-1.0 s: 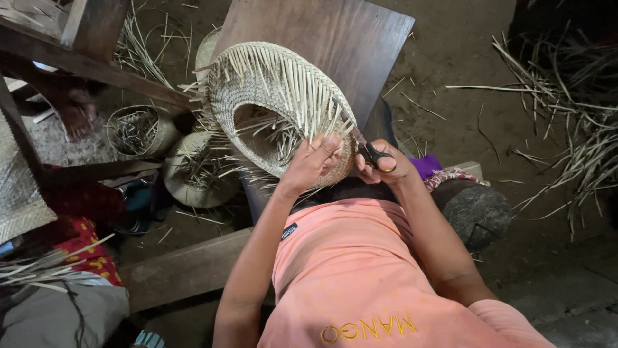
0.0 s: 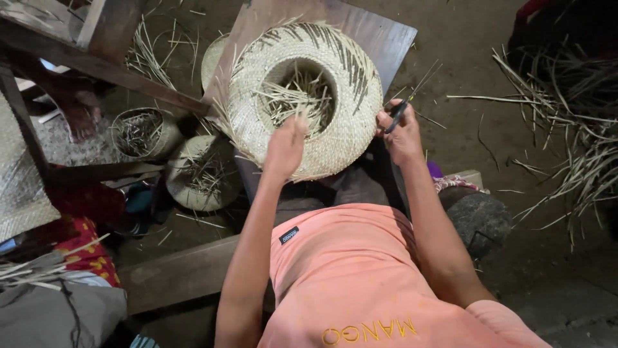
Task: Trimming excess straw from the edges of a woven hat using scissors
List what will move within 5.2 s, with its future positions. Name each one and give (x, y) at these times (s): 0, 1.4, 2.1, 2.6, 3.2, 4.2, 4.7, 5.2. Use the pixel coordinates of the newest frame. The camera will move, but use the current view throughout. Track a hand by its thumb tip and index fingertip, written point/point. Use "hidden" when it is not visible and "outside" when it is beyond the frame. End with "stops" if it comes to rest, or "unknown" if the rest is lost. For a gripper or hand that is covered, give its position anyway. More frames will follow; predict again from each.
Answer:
woven straw hat: (303, 101) (297, 112) (285, 114) (283, 112) (282, 110) (284, 112) stops
black-handled scissors: (400, 110) (377, 129) (364, 137) (369, 162) (360, 160) (357, 156) (357, 153) (356, 151)
left hand: (306, 125)/(307, 132) (337, 111)/(330, 120) (349, 136)/(337, 142) (331, 112)/(336, 131) (327, 115)/(332, 131) (328, 122)/(335, 138) (337, 130)/(340, 147) (337, 130)/(342, 147)
right hand: (378, 113)/(391, 103) (353, 153)/(359, 121) (342, 155)/(344, 126) (377, 191)/(347, 172) (384, 184)/(340, 181) (385, 177)/(340, 175) (383, 173)/(343, 172) (380, 174)/(344, 176)

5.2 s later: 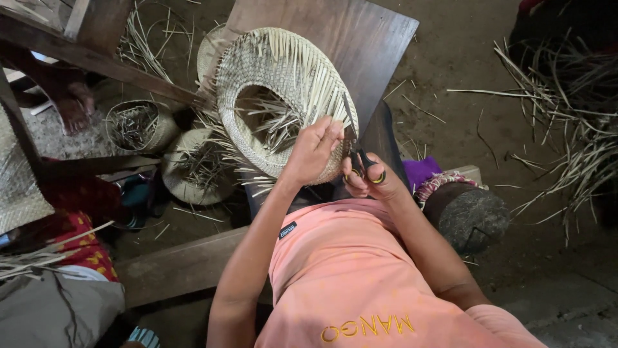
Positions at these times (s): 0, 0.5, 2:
left hand: (336, 123)/(341, 141) (337, 128)/(341, 144) (340, 137)/(339, 154)
right hand: (379, 168)/(343, 170) (393, 166)/(347, 173) (384, 163)/(353, 171)

